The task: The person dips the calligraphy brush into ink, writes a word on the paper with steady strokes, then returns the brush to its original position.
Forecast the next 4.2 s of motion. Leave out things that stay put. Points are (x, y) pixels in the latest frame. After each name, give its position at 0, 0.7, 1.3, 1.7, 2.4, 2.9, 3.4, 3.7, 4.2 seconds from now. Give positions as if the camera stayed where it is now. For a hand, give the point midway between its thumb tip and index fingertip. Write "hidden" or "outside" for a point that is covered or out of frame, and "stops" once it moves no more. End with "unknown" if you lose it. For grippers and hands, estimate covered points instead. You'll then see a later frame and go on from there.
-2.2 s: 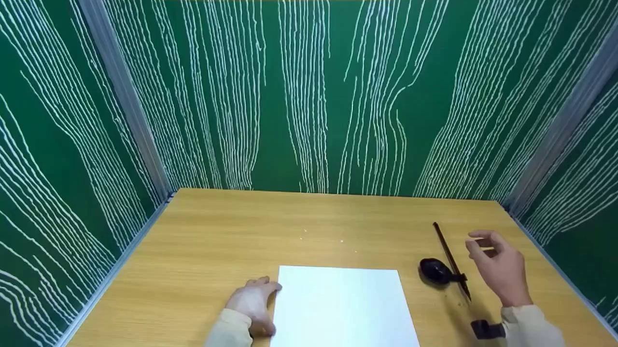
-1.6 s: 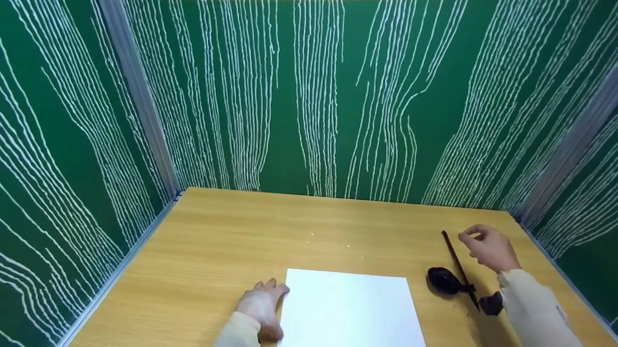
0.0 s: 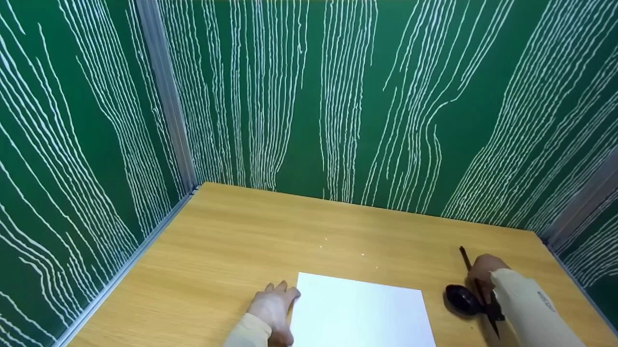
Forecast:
dark wooden calligraphy brush: hidden (487, 276) (500, 255) (508, 256) (501, 263) (526, 269) (548, 272) (517, 256) (438, 241)

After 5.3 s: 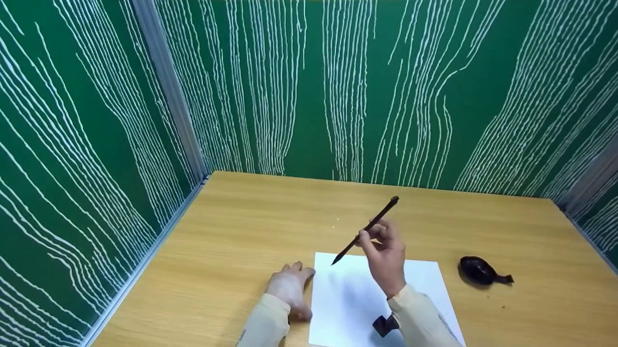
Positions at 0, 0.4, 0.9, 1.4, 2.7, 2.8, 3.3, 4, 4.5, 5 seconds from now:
dark wooden calligraphy brush: (366, 230) (358, 237) (354, 240) (352, 241) (350, 241) (350, 241) (351, 241) (350, 243) (349, 245) (348, 248)
right hand: (377, 226) (370, 233) (365, 236) (363, 237) (361, 236) (361, 236) (361, 236) (361, 237) (360, 240) (358, 242)

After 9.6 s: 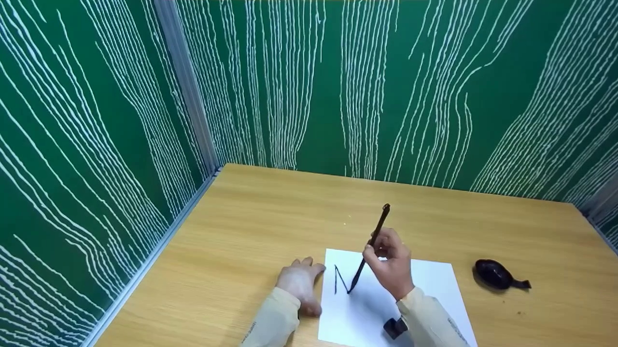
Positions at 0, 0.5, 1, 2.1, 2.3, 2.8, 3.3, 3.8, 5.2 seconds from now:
dark wooden calligraphy brush: (369, 249) (371, 243) (371, 239) (379, 238) (379, 238) (379, 240) (381, 245) (382, 248) (393, 237)
right hand: (382, 240) (383, 238) (382, 235) (391, 234) (390, 234) (392, 236) (393, 237) (393, 239) (404, 231)

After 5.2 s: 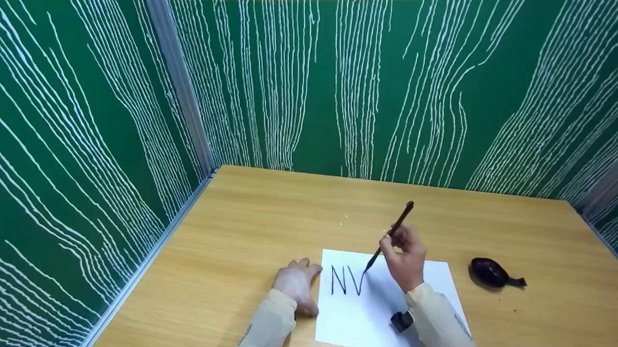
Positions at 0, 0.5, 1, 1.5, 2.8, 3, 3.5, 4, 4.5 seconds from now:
dark wooden calligraphy brush: (389, 236) (392, 235) (402, 234) (398, 235) (393, 245) (391, 247) (410, 233) (411, 238) (410, 239)
right hand: (401, 230) (406, 229) (414, 227) (409, 229) (405, 234) (404, 235) (423, 226) (424, 234) (422, 235)

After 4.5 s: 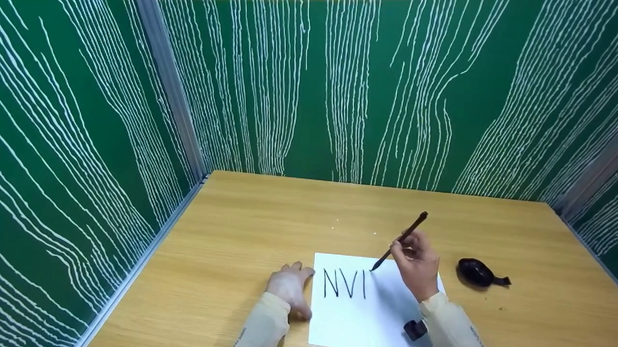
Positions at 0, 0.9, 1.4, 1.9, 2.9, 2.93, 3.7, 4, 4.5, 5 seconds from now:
dark wooden calligraphy brush: (399, 241) (398, 247) (396, 252) (407, 246) (404, 241) (406, 241) (411, 242) (410, 244) (408, 250) (403, 253)
right hand: (411, 237) (410, 241) (408, 243) (420, 238) (419, 236) (419, 236) (423, 237) (423, 238) (421, 241) (415, 244)

